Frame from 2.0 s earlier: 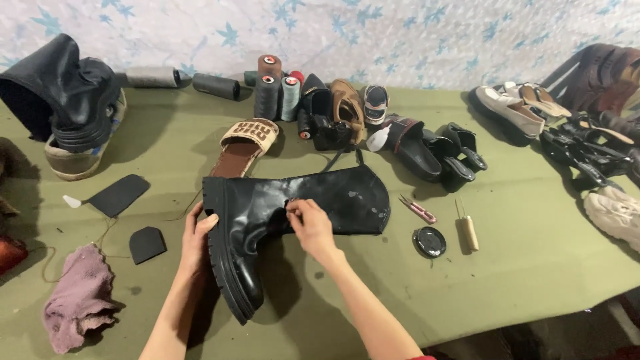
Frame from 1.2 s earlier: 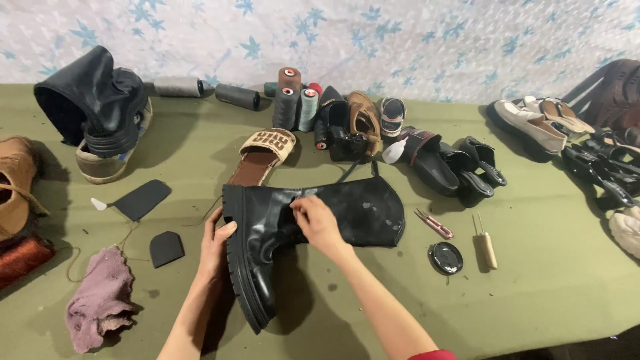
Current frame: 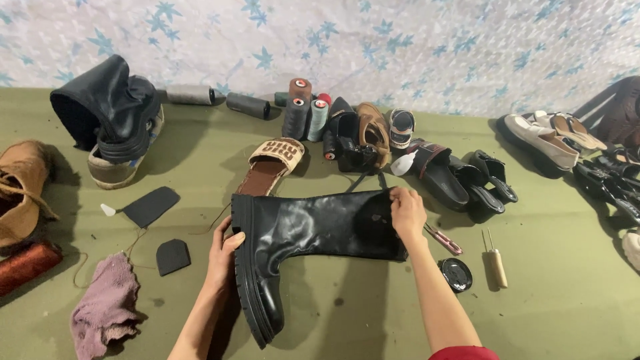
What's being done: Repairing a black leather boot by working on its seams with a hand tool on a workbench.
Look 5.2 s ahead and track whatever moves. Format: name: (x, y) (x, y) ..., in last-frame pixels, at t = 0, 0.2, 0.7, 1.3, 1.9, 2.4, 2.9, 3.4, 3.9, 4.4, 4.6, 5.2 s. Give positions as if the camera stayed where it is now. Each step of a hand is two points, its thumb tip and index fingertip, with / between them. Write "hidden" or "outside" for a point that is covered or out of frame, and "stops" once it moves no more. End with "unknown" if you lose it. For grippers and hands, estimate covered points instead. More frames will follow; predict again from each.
small brown polishing sponge: (393, 194) (372, 198) (288, 203) (276, 214) (291, 231) (273, 231) (276, 249) (331, 242) (393, 246) (311, 232) (374, 223) (343, 218)
right hand: (397, 202)/(394, 196) (373, 206)/(373, 197) (286, 210)/(286, 198) (283, 223)/(277, 208) (296, 240)/(289, 231) (275, 236)/(269, 226) (278, 261)/(272, 246) (333, 247)/(331, 242) (396, 251)/(395, 244) (313, 239)/(310, 230) (378, 231)/(375, 224) (345, 222)/(339, 221)

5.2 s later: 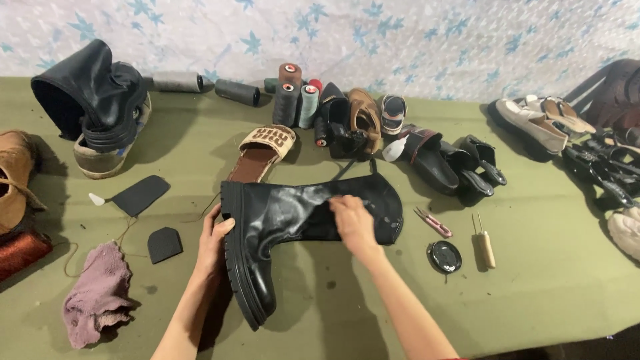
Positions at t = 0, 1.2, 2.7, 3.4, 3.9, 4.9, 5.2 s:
small brown polishing sponge: (334, 203) (348, 194) (317, 199) (272, 191) (316, 188) (248, 211) (299, 206)
right hand: (336, 207)/(330, 206) (350, 202)/(346, 195) (319, 207)/(316, 193) (277, 202)/(272, 182) (319, 195)/(316, 185) (257, 217)/(247, 206) (303, 214)/(297, 204)

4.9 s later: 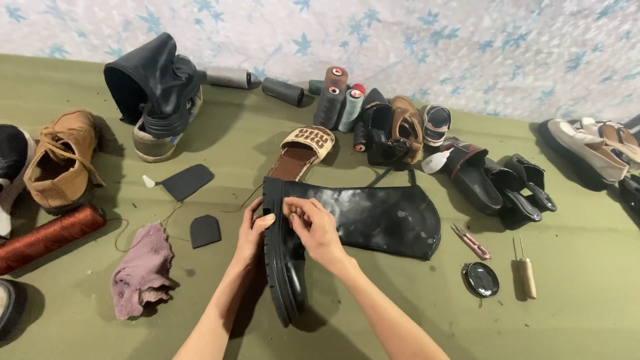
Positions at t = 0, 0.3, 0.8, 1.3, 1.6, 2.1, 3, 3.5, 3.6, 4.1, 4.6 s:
small brown polishing sponge: (288, 208) (335, 209) (408, 211) (290, 219) (336, 219) (419, 219) (323, 227) (433, 236) (443, 238) (444, 215) (417, 217)
right hand: (296, 215)/(288, 203) (338, 218)/(333, 207) (410, 217)/(408, 209) (295, 229)/(288, 216) (338, 226)/(334, 218) (421, 226)/(419, 219) (322, 233)/(322, 224) (434, 242)/(432, 236) (445, 240)/(444, 236) (447, 221)/(445, 212) (418, 223)/(414, 215)

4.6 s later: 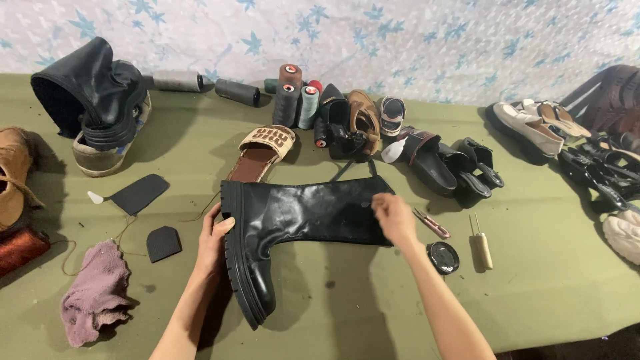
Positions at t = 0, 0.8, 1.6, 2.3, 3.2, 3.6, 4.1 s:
small brown polishing sponge: (377, 203) (252, 223) (311, 232) (355, 223) (444, 254) (455, 252) (447, 244)
right hand: (378, 209)/(374, 201) (252, 231)/(245, 217) (314, 239)/(311, 231) (356, 230)/(355, 221) (446, 259)/(443, 249) (457, 257)/(456, 249) (450, 248)/(448, 237)

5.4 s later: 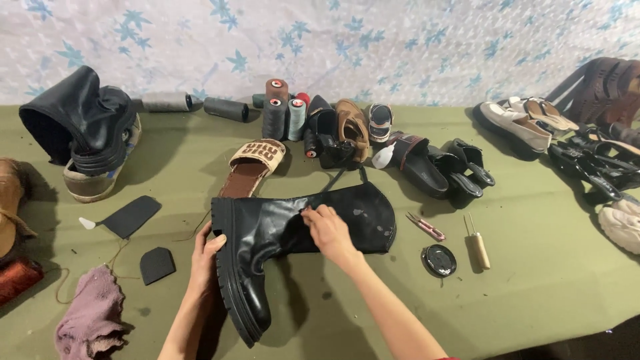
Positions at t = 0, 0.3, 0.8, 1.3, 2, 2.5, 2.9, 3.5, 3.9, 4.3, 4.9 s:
small brown polishing sponge: (307, 214) (383, 204) (308, 203) (347, 193) (435, 226) (441, 256) (331, 222) (249, 204) (294, 205) (237, 224) (239, 235)
right hand: (312, 224)/(305, 217) (386, 211)/(381, 202) (310, 208)/(307, 201) (349, 195)/(343, 188) (436, 233)/(434, 221) (443, 266)/(440, 253) (336, 229)/(330, 216) (255, 207)/(246, 198) (300, 212)/(294, 203) (247, 234)/(236, 223) (245, 245)/(234, 233)

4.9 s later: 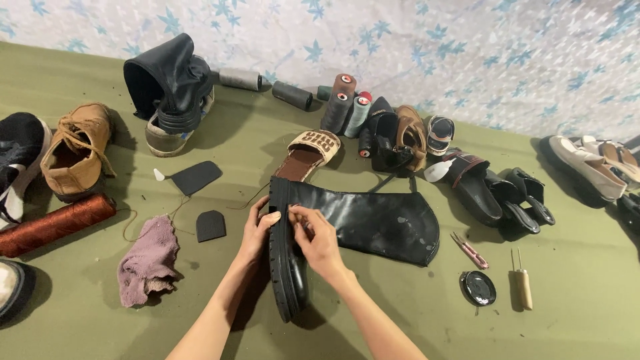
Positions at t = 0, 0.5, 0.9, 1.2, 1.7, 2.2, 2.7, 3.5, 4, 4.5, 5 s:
small brown polishing sponge: (294, 214) (303, 227) (295, 253) (301, 301) (297, 241) (354, 236) (422, 241) (422, 226) (412, 215) (329, 198) (468, 242)
right hand: (297, 225)/(290, 211) (305, 239)/(300, 224) (299, 263)/(292, 253) (307, 310)/(301, 300) (298, 249)/(295, 235) (355, 244)/(353, 239) (424, 248)/(425, 240) (426, 232)/(423, 223) (420, 217)/(413, 212) (333, 207)/(326, 199) (470, 248)/(469, 235)

